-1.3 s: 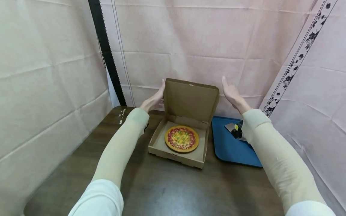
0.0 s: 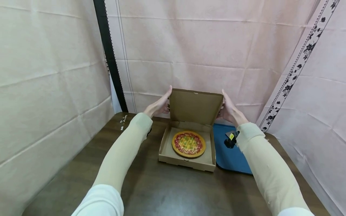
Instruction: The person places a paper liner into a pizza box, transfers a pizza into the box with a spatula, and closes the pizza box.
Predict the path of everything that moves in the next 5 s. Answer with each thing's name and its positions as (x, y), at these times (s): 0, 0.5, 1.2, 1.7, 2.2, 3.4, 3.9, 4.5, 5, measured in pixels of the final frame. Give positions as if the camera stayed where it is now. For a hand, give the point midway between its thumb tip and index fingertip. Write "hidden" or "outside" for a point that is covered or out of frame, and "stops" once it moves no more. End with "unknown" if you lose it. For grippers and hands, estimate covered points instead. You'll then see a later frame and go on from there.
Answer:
cardboard pizza box: (190, 128) (191, 132) (190, 141) (190, 142) stops
left hand: (169, 90) (172, 97) (173, 120) (171, 127) (171, 130) (171, 141) (177, 124) (183, 128) (182, 132)
right hand: (215, 98) (217, 104) (212, 127) (211, 132) (210, 134) (209, 144) (207, 129) unknown

